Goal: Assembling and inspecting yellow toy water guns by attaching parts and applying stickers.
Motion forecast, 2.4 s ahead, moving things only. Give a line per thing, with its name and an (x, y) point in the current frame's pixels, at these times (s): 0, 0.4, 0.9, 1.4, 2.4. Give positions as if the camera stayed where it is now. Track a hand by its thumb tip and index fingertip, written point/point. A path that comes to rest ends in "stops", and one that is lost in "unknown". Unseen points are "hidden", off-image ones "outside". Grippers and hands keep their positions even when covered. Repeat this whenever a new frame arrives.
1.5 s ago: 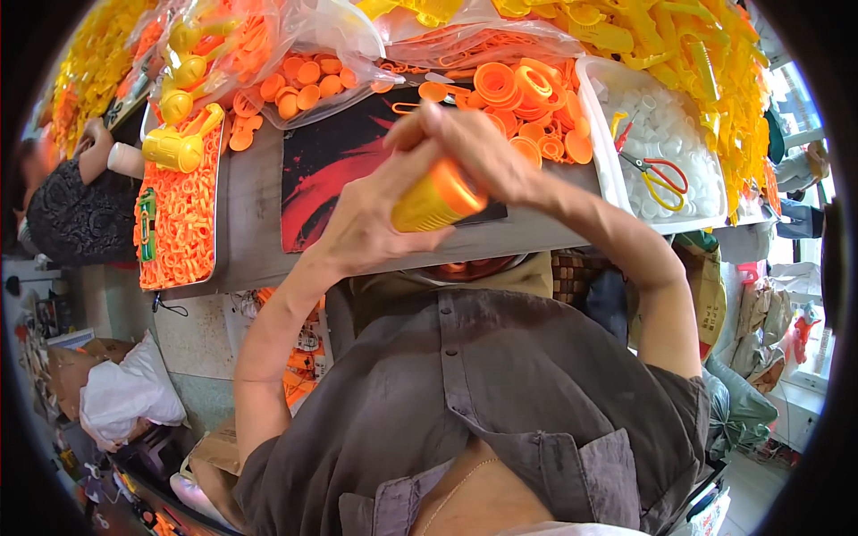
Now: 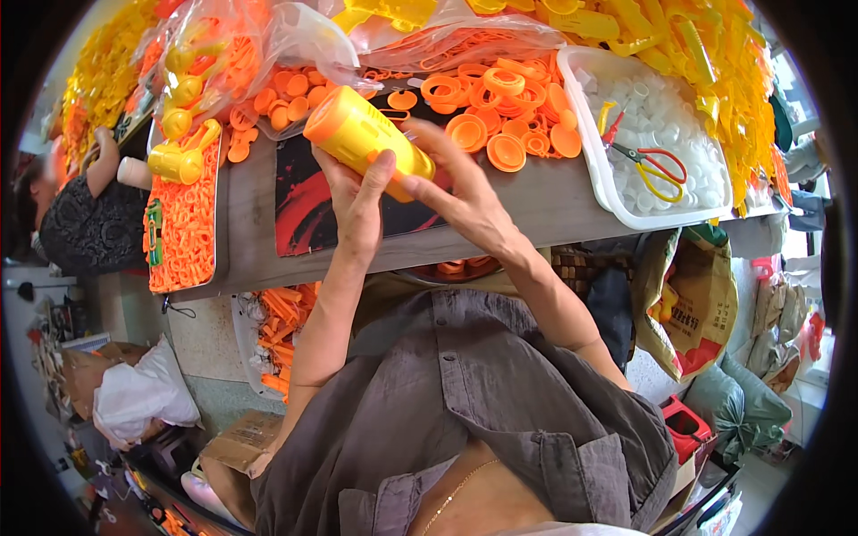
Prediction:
yellow toy water gun with orange cap: (367, 142) (365, 152) (360, 188) (400, 200) (363, 175)
left hand: (389, 153)/(332, 117) (359, 174)/(295, 133) (373, 208)/(331, 163) (393, 225)/(382, 168) (380, 197)/(335, 155)
right hand: (410, 172)/(415, 136) (390, 196)/(400, 131) (515, 110)/(516, 100) (487, 129)/(493, 119) (477, 109)/(478, 102)

